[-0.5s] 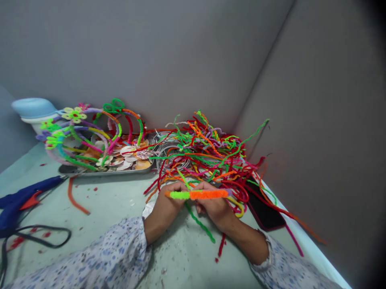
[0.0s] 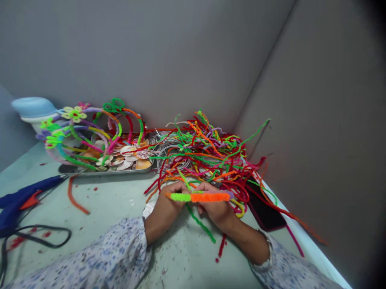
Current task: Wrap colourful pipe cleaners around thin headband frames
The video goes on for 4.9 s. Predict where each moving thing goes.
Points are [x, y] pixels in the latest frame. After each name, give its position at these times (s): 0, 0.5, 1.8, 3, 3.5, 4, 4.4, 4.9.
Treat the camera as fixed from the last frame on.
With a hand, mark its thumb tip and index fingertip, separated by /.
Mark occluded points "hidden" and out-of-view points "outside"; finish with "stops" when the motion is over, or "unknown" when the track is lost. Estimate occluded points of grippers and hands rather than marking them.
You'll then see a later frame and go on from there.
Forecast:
headband wrapped in orange, lime and purple pipe cleaners: [200, 197] [202, 191] [203, 192] [207, 200] [205, 192] [205, 182] [204, 175] [203, 174]
lime green pipe cleaner: [185, 181] [186, 178] [187, 179] [195, 189] [194, 185] [195, 190] [194, 191] [190, 198]
left hand: [189, 197]/[189, 202] [189, 192]/[189, 188] [190, 192]/[195, 189] [192, 190]/[196, 186] [192, 190]/[196, 186] [193, 188]/[199, 190] [194, 188]/[197, 194] [193, 186]/[191, 199]
right hand: [196, 197]/[198, 197] [199, 192]/[199, 197] [200, 192]/[200, 197] [199, 187]/[198, 192] stops

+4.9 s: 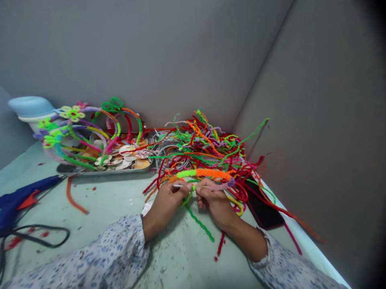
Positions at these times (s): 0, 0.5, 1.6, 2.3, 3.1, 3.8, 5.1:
headband wrapped in orange, lime and purple pipe cleaners: [201, 173] [200, 175] [199, 176] [199, 180] [202, 182] [199, 185] [201, 180]
left hand: [192, 185]/[189, 198] [190, 188]/[188, 199] [188, 191]/[185, 199] [191, 187]/[184, 198] [187, 189]/[184, 198] [190, 193]/[191, 200] [191, 193]/[192, 193]
right hand: [197, 188]/[198, 193] [196, 190]/[197, 193] [195, 190]/[196, 194] [196, 190]/[196, 197] [198, 187]/[199, 201] stops

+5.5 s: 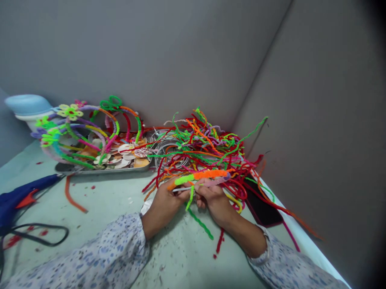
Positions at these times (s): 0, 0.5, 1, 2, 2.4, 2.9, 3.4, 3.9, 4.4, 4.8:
headband wrapped in orange, lime and purple pipe cleaners: [199, 175] [199, 181] [196, 187] [195, 190] [196, 189] [196, 187] [196, 192] stops
lime green pipe cleaner: [191, 197] [191, 192] [184, 181] stops
left hand: [192, 192]/[195, 191] [193, 190]/[193, 189] [192, 191]/[190, 192] [188, 190]/[187, 194] stops

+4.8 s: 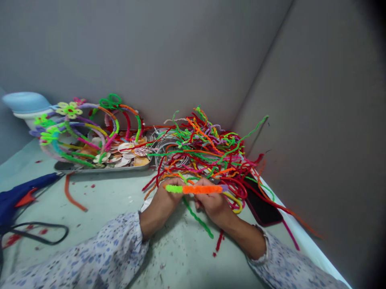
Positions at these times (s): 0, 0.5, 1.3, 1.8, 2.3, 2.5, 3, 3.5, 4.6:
headband wrapped in orange, lime and purple pipe cleaners: [195, 189] [196, 183] [196, 199] [199, 184] [199, 184] [198, 184] [200, 192] [202, 194] [199, 182]
lime green pipe cleaner: [183, 179] [183, 177] [185, 183] [186, 176] [186, 177] [186, 177] [192, 184] [193, 185] [188, 194]
left hand: [188, 191]/[186, 193] [189, 187]/[185, 195] [190, 185]/[185, 195] [188, 186]/[188, 188] [187, 188]/[192, 184] [187, 188]/[193, 184] [189, 188]/[193, 184] [191, 186]/[194, 182] [188, 187]/[186, 193]
right hand: [197, 193]/[196, 195] [197, 191]/[197, 204] [193, 191]/[195, 194] [198, 187]/[198, 200] [197, 187]/[197, 200] [197, 188]/[197, 201] [198, 187]/[197, 190] [198, 184]/[198, 189] [197, 187]/[198, 202]

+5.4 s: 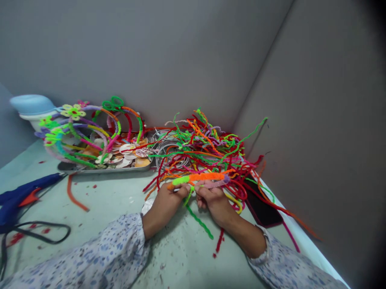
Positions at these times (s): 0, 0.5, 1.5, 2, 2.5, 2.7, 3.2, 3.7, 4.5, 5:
left hand: [190, 187]/[188, 198] [189, 188]/[189, 197] [191, 186]/[184, 199] [191, 187]/[189, 200] [191, 186]/[190, 198] [191, 186]/[189, 199] [192, 188]/[194, 196] [191, 188]/[189, 199] [193, 188]/[191, 200] [189, 194]/[195, 193]

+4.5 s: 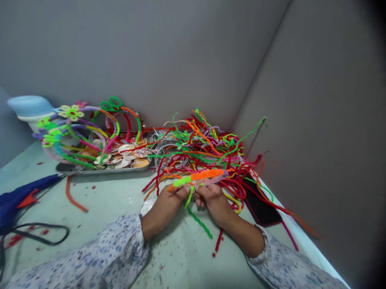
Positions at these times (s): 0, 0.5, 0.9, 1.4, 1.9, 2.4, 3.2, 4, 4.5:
headband wrapped in orange, lime and purple pipe cleaners: [197, 177] [199, 179] [199, 176] [197, 173] [197, 172] [196, 175] [195, 181] [194, 178] [194, 197]
lime green pipe cleaner: [189, 197] [190, 198] [190, 197] [190, 196] [189, 189] [188, 186] [189, 190] [190, 191] [188, 188]
left hand: [191, 188]/[190, 200] [188, 194]/[194, 193] [188, 192]/[191, 190] [189, 192]/[192, 191] [192, 192]/[193, 190] [192, 190]/[192, 191] [190, 187]/[189, 196] [190, 185]/[188, 195] [187, 190]/[185, 195]
right hand: [196, 185]/[197, 197] [196, 185]/[197, 199] [196, 186]/[197, 198] [196, 187]/[196, 193] [195, 187]/[195, 193] [194, 186]/[194, 194] [194, 188]/[196, 203] [194, 189]/[195, 201] [196, 196]/[194, 198]

